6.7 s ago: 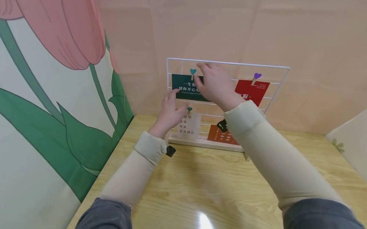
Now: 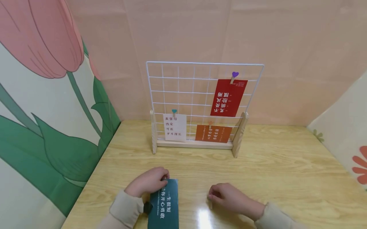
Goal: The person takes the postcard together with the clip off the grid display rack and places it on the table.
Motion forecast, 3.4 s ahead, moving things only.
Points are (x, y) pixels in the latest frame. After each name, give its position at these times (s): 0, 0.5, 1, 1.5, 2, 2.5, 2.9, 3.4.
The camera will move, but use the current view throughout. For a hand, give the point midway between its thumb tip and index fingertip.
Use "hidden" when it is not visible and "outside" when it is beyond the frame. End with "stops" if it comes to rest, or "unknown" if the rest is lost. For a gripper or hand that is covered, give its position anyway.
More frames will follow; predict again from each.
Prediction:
left hand: (175, 183) (174, 187) (176, 185) (192, 156) (206, 129) (212, 116) (218, 109) (228, 111)
right hand: (215, 199) (215, 202) (215, 202) (219, 191) (220, 152) (232, 110) (232, 103) (239, 86)

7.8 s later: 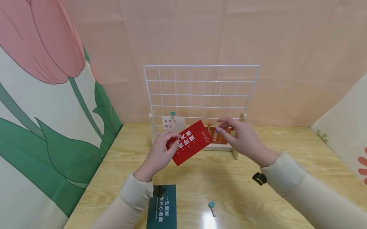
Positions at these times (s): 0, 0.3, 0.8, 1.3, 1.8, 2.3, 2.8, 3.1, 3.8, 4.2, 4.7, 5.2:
red postcard: (189, 142) (186, 154) (178, 167) (171, 179) (173, 187) (173, 189) stops
purple heart clip: (218, 131) (217, 144) (216, 158) (212, 188) (211, 196) (213, 199) stops
left hand: (188, 140) (185, 149) (178, 160) (174, 170) (174, 181) (173, 187) (174, 176) (172, 160) (177, 146) (178, 142) (179, 138) (180, 136)
right hand: (224, 127) (222, 143) (222, 159) (218, 188) (216, 196) (216, 198) (213, 184) (206, 163) (189, 144) (184, 136) (179, 129) (177, 123)

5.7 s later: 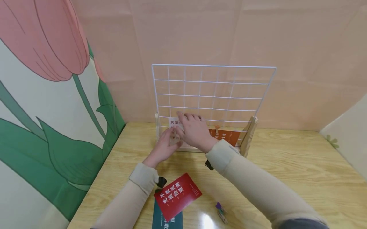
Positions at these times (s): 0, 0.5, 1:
left hand: (185, 133) (178, 129) (178, 131)

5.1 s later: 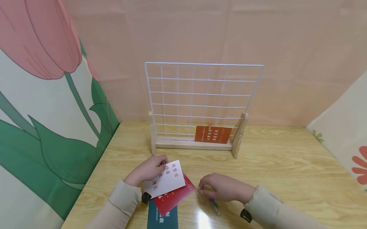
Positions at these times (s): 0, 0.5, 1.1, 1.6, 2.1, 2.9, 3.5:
white postcard: (165, 179) (165, 182) (166, 185) (176, 189) stops
teal heart clip: (199, 190) (202, 198) (206, 205) stops
left hand: (174, 167) (174, 172) (175, 177) (177, 174) (192, 147) unknown
right hand: (207, 193) (209, 199) (211, 201) (212, 198) (212, 155) (216, 133) (218, 129)

